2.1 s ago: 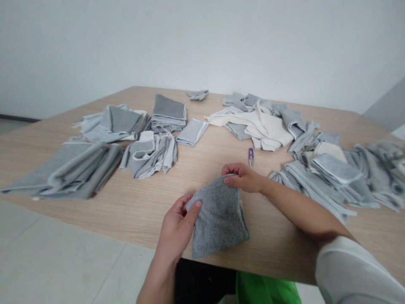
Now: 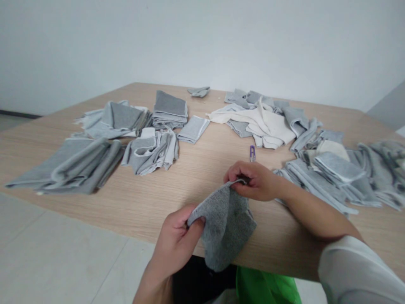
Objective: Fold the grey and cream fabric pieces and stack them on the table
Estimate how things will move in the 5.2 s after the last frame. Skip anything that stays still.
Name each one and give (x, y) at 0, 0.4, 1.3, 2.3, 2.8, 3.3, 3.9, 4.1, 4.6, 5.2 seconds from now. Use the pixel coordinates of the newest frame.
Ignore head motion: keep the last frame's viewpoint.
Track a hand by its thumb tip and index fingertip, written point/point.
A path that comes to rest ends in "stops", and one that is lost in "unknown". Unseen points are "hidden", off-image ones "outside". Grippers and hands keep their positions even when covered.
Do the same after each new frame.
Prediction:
grey fabric piece: (225, 222) (224, 224) (214, 210) (209, 213) (217, 230) (213, 228) (190, 201) (189, 201) (197, 204) (203, 229)
left hand: (201, 218)/(204, 225) (199, 210)/(202, 198) (222, 211)/(208, 188) (220, 216)/(194, 185) (212, 216)/(214, 191) (200, 210)/(204, 225) (138, 205)/(147, 209) unknown
right hand: (235, 189)/(233, 184) (234, 190)/(231, 186) (216, 203)/(214, 191) (211, 221)/(214, 225) (213, 214)/(220, 224) (214, 211)/(226, 218) (244, 158)/(252, 171) (245, 154)/(252, 167) (250, 139)/(249, 150) (235, 213)/(224, 202)

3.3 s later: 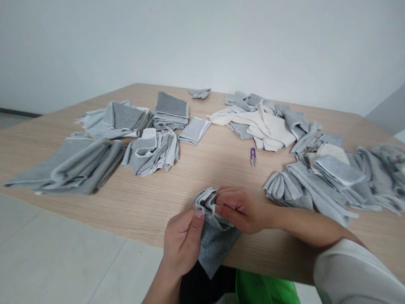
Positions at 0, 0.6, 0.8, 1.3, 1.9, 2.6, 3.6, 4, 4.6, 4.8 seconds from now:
grey fabric piece: (215, 231) (192, 203) (192, 203) (199, 206) (205, 231) (212, 228) (198, 227) (195, 215) (195, 209) (197, 208)
left hand: (202, 212)/(206, 228) (140, 206)/(149, 210) unknown
right hand: (216, 213)/(228, 220) (246, 161)/(254, 174) (248, 157)/(254, 170) (252, 142)/(251, 153) (236, 216)/(225, 204) (219, 188)/(221, 193) (228, 191)/(221, 184) (230, 177)/(224, 169) (234, 170)/(228, 163) (235, 170)/(230, 162)

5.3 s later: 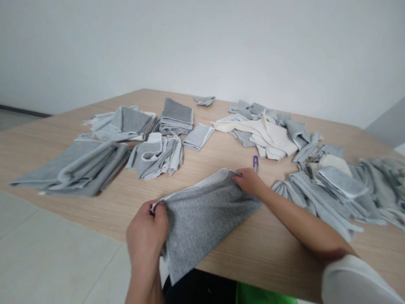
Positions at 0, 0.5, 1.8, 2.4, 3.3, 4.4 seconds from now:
left hand: (161, 203)/(162, 204) (160, 203)/(160, 208) (157, 203)/(156, 213) (156, 201)/(149, 206) (175, 197)/(166, 201) (165, 197)/(164, 191)
right hand: (234, 178)/(233, 183) (234, 169)/(236, 177) (219, 169)/(220, 174) (228, 163)/(227, 167) stops

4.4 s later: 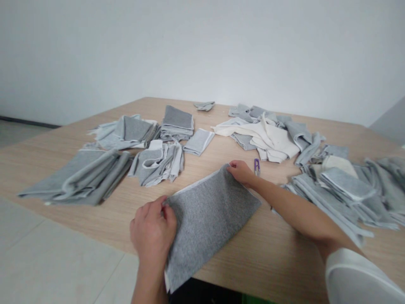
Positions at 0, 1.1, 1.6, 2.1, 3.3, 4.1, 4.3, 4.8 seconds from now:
grey fabric piece: (206, 215) (207, 216) (206, 216) (203, 217) (204, 215) (203, 202) stops
left hand: (166, 205)/(165, 199) (167, 203)/(163, 206) (165, 203)/(164, 206) (152, 203)/(148, 208) (171, 208)/(150, 215) (174, 209)/(147, 207) (178, 209)/(150, 205) (182, 210)/(158, 203)
right hand: (229, 169)/(228, 172) (228, 169)/(228, 173) (228, 169)/(229, 173) (228, 168)/(227, 170) (226, 167)/(224, 164) unknown

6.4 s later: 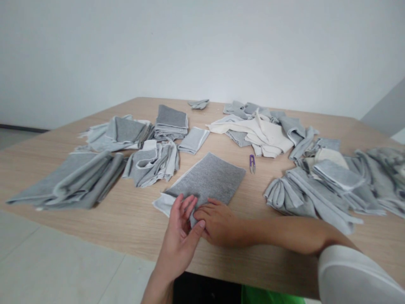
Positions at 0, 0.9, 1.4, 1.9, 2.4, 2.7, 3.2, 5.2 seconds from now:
grey fabric piece: (202, 187) (200, 192) (202, 185) (208, 177) (217, 172) (217, 173) (214, 171) hidden
left hand: (201, 220)/(183, 195) (168, 213)/(161, 203) (155, 212)/(146, 209) (157, 212)/(148, 210) stops
right hand: (198, 231)/(195, 226) (198, 241)/(197, 235) (209, 188)/(216, 196) (224, 165)/(228, 175) (237, 157)/(237, 163) (240, 161)/(239, 159) (215, 182)/(216, 174) unknown

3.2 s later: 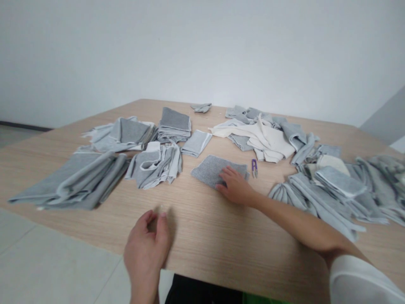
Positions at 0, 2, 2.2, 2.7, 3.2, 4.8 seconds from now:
grey fabric piece: (218, 174) hidden hidden (202, 138) (189, 145) (199, 141)

